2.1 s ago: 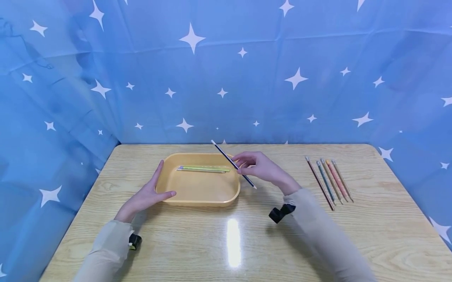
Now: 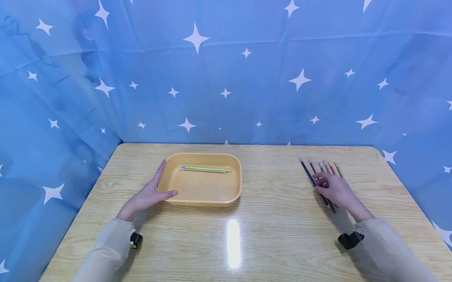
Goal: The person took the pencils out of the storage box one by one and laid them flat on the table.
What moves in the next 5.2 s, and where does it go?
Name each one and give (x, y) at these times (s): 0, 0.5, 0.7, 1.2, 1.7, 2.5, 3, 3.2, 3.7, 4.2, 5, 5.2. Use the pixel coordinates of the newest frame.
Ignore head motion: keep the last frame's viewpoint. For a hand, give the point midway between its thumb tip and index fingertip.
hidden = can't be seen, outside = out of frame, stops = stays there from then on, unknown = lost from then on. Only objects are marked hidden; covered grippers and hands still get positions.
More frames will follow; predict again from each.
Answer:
right hand: (320, 182) (317, 178) (312, 177) (305, 177) (293, 178) (260, 170) (242, 169) (237, 169) (227, 169) (218, 167) (212, 170) (213, 172)

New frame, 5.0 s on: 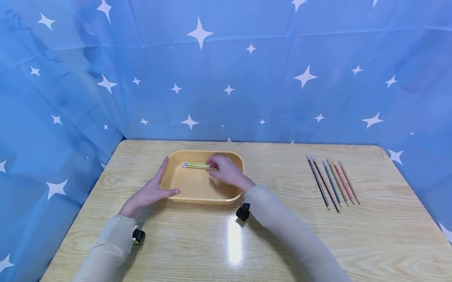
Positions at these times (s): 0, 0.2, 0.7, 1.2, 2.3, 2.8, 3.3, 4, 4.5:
tan wooden pencil: (206, 168) (206, 168) (206, 169) (205, 174) (203, 178) (204, 169) (210, 168) (226, 170) (238, 177)
right hand: (214, 168) (215, 170) (219, 171) (220, 173) (210, 182) (212, 176) (219, 175) (238, 179) (253, 188)

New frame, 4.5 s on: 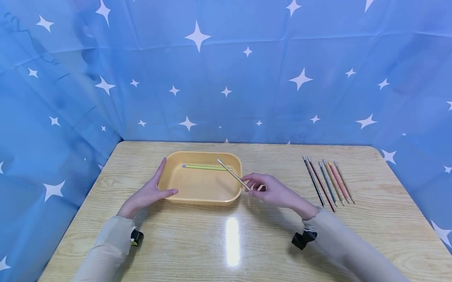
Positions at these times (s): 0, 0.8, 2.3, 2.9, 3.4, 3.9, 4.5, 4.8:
tan wooden pencil: (236, 177) (277, 181) (304, 184) stops
right hand: (250, 188) (287, 190) (313, 189) (303, 188) (286, 185) (266, 177) (244, 172) (234, 170)

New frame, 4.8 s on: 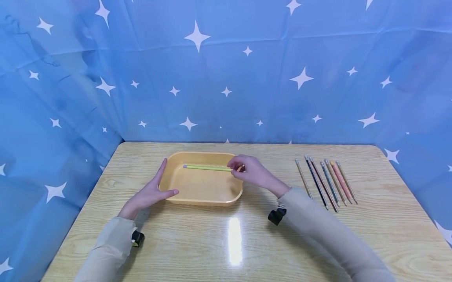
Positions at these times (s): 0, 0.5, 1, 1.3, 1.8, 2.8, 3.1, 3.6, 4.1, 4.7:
lime green pencil: (208, 168) (208, 168) (208, 168) (208, 168) (208, 172) (205, 178) (203, 175) (207, 168) (222, 169) (249, 171)
right hand: (235, 170) (218, 171) (209, 170) (205, 168) (211, 174) (209, 178) (208, 177) (213, 170) (228, 169) (254, 169)

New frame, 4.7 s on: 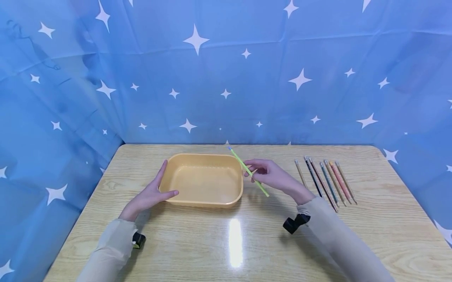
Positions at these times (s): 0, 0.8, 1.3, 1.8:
lime green pencil: (249, 172) (276, 182) (291, 182) (294, 184)
right hand: (254, 170) (281, 180) (295, 180) (299, 182)

